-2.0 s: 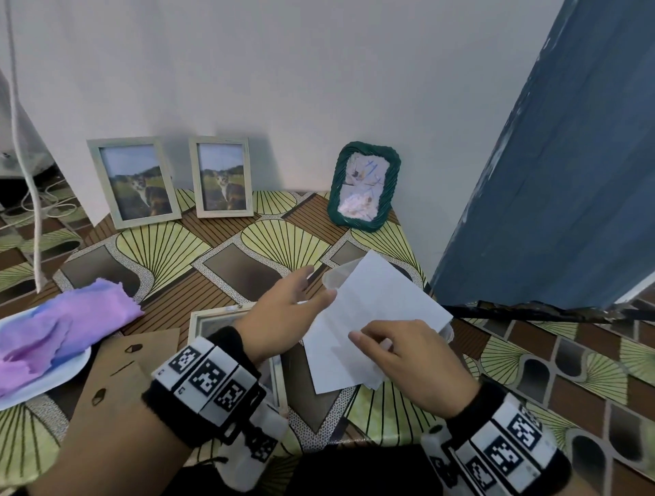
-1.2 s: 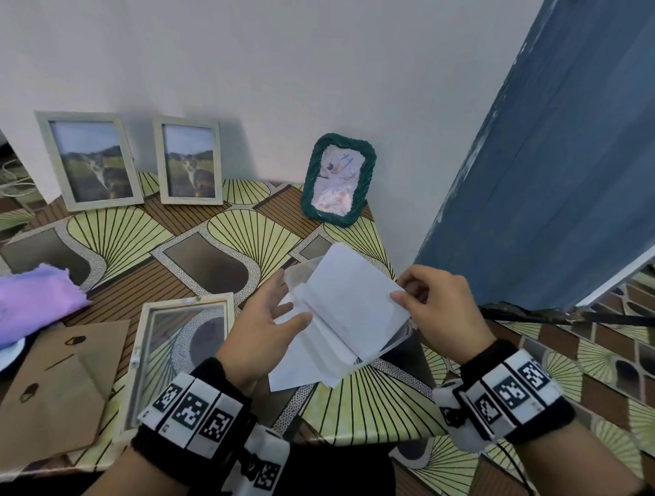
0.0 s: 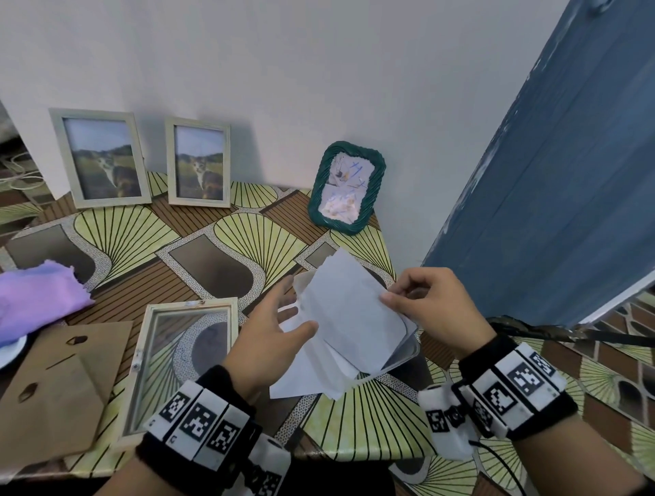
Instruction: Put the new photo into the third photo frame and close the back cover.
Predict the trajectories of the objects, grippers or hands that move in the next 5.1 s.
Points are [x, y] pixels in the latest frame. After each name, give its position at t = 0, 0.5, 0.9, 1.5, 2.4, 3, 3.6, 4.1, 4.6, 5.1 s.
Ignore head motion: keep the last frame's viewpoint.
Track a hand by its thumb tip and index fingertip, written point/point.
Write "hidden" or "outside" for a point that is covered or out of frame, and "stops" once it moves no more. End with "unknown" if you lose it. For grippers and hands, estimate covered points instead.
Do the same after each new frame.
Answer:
cat photo print with white back: [354, 309] [394, 209] [341, 244] [94, 381] [104, 401] [96, 405] [81, 428] [81, 428] hidden hidden
brown frame back cover: [61, 389] [61, 389] [61, 389] [61, 389] [61, 389] [51, 386] [18, 412] [158, 354] [181, 362] [187, 362]
left hand: [313, 319]/[294, 271] [296, 282]/[283, 249] [194, 279]/[207, 260] [130, 426]/[134, 347] [117, 436]/[135, 353] [72, 441]/[93, 351] outside/[13, 393] [116, 385]/[157, 328] [158, 405]/[194, 346] [186, 407]/[204, 350]
right hand: [379, 293]/[390, 300] [433, 205]/[428, 215] [389, 232]/[396, 221] [241, 330]/[234, 303] [189, 380]/[206, 347] [192, 377]/[199, 323] [187, 387]/[200, 324] [211, 380]/[216, 331] [226, 389]/[223, 343] [226, 391]/[229, 345]

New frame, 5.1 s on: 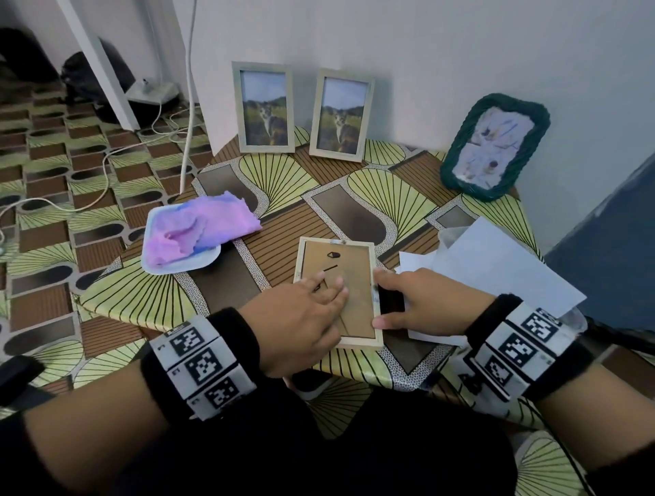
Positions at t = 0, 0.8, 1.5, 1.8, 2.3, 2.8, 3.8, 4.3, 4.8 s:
pale wooden photo frame: [337, 292] [337, 292] [337, 292] [337, 292] [337, 292] [337, 292] [337, 289] [326, 295] [321, 299]
brown frame back cover: [337, 289] [333, 291] [333, 291] [333, 291] [333, 291] [333, 291] [337, 290] [326, 295] [322, 299]
left hand: [343, 324]/[354, 282] [301, 288]/[308, 270] [300, 277]/[291, 276] [301, 275]/[293, 274] [307, 271]/[301, 271] [306, 305]/[309, 260] [308, 313]/[314, 268] [291, 319]/[307, 272] [287, 323]/[303, 275]
right hand: [370, 321]/[369, 283] [370, 319]/[349, 270] [339, 303]/[358, 286] [325, 317]/[318, 275] [326, 321]/[314, 279] [374, 282]/[374, 273] [365, 304]/[379, 306] [363, 309]/[359, 294] [343, 307]/[360, 300]

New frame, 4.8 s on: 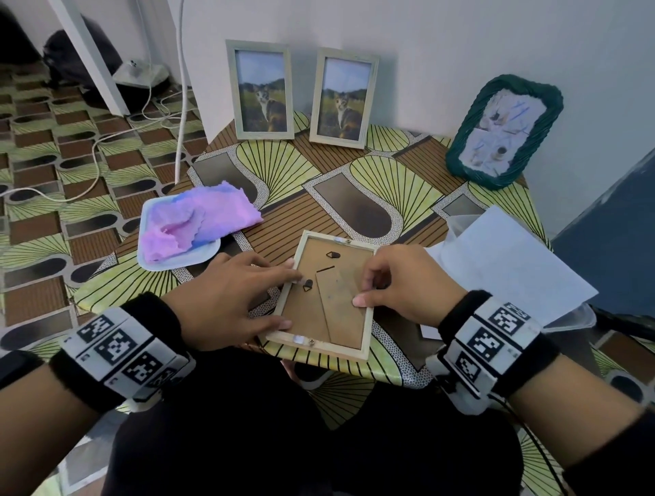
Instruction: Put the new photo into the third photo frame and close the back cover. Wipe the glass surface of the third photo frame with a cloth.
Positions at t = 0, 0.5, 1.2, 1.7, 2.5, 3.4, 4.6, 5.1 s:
cat photo print with white back: hidden hidden hidden hidden hidden hidden [323, 265] [313, 275]
pale wooden photo frame: [327, 295] [327, 294] [315, 291] [316, 291] [316, 290] [322, 298] [323, 266] [313, 278]
brown frame back cover: [327, 294] [327, 292] [315, 290] [315, 289] [316, 289] [323, 297] hidden hidden
left hand: [293, 321]/[308, 270] [270, 371]/[285, 349] [262, 290]/[266, 250] [267, 319]/[261, 277] [269, 316]/[265, 275] [284, 336]/[297, 298] [282, 264]/[299, 246] [257, 244]/[259, 224]
right hand: [350, 303]/[368, 295] [348, 256]/[339, 235] [380, 302]/[372, 279] [362, 300]/[382, 308] [363, 298]/[353, 289] [357, 260]/[362, 257] [369, 223]/[363, 217] [341, 287]/[341, 251]

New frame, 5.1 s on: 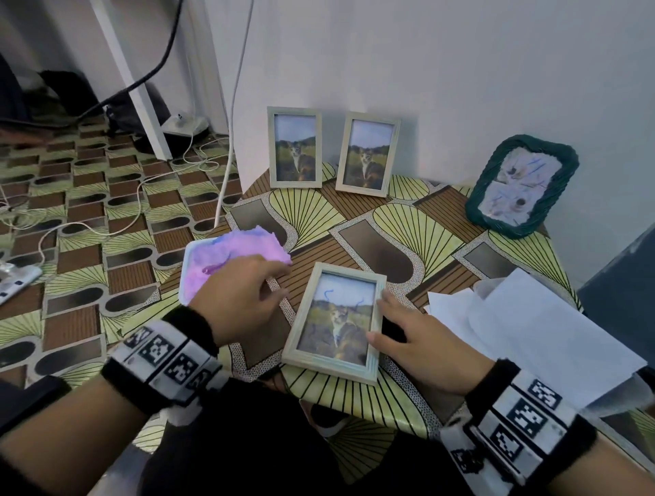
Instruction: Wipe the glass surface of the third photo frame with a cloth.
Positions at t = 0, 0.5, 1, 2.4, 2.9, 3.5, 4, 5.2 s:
pink and purple cloth: [233, 253] [232, 249] [241, 254] [247, 236] [345, 310] [336, 313] [336, 315] [346, 320]
left hand: [288, 287]/[290, 268] [275, 267]/[272, 263] [221, 272]/[240, 259] [225, 256]/[228, 266] [340, 344]/[352, 326] [312, 325]/[316, 314] [325, 330]/[322, 305] [337, 346]/[348, 331]
right hand: [365, 332]/[365, 296] [360, 332]/[363, 297] [356, 332]/[366, 295] [368, 319]/[355, 304] [393, 314]/[380, 300] [346, 332]/[350, 327] [343, 333]/[352, 322] [365, 305]/[359, 299]

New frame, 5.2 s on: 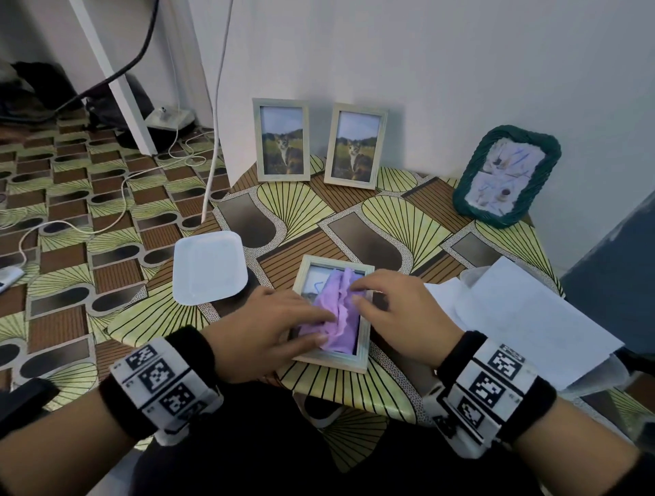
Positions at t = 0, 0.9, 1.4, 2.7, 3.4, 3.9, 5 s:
pink and purple cloth: [335, 311] [334, 307] [339, 303] [332, 292] [351, 318] [337, 283] [352, 317]
left hand: [327, 337]/[338, 323] [304, 343]/[302, 274] [316, 357]/[307, 272] [322, 353]/[306, 264] [318, 362]/[308, 267] stops
right hand: [354, 296]/[348, 290] [349, 312]/[332, 294] [343, 332]/[320, 287] [344, 339]/[304, 298] [367, 338]/[336, 325] [338, 292]/[327, 286] [360, 332]/[351, 340]

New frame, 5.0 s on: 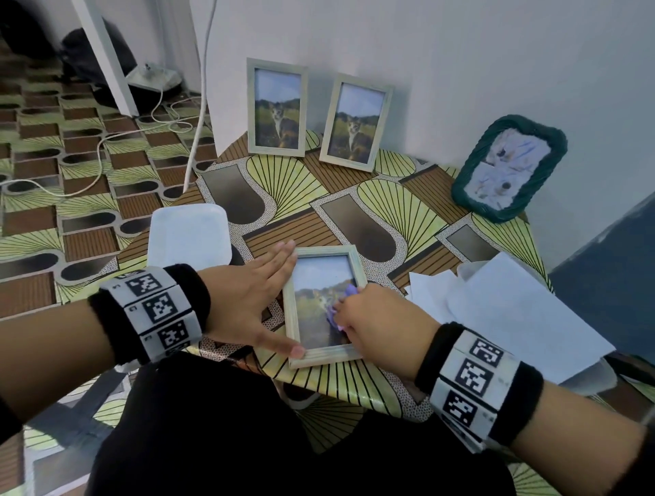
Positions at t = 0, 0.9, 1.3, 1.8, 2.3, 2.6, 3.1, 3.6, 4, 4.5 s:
pink and purple cloth: [342, 305] [319, 302] [339, 321] [334, 286] [328, 278] [330, 276] [312, 281] [332, 312] [329, 284] [315, 285]
left hand: [305, 353]/[299, 250] [300, 312]/[304, 258] [298, 317]/[302, 260] stops
right hand: [349, 321]/[340, 329] [310, 303]/[302, 305] [342, 331]/[344, 346] [338, 293]/[329, 289] [325, 298]/[318, 269] [339, 295]/[315, 263] [295, 293]/[288, 266] [335, 332]/[334, 338] [331, 289]/[334, 301] [302, 278]/[308, 293]

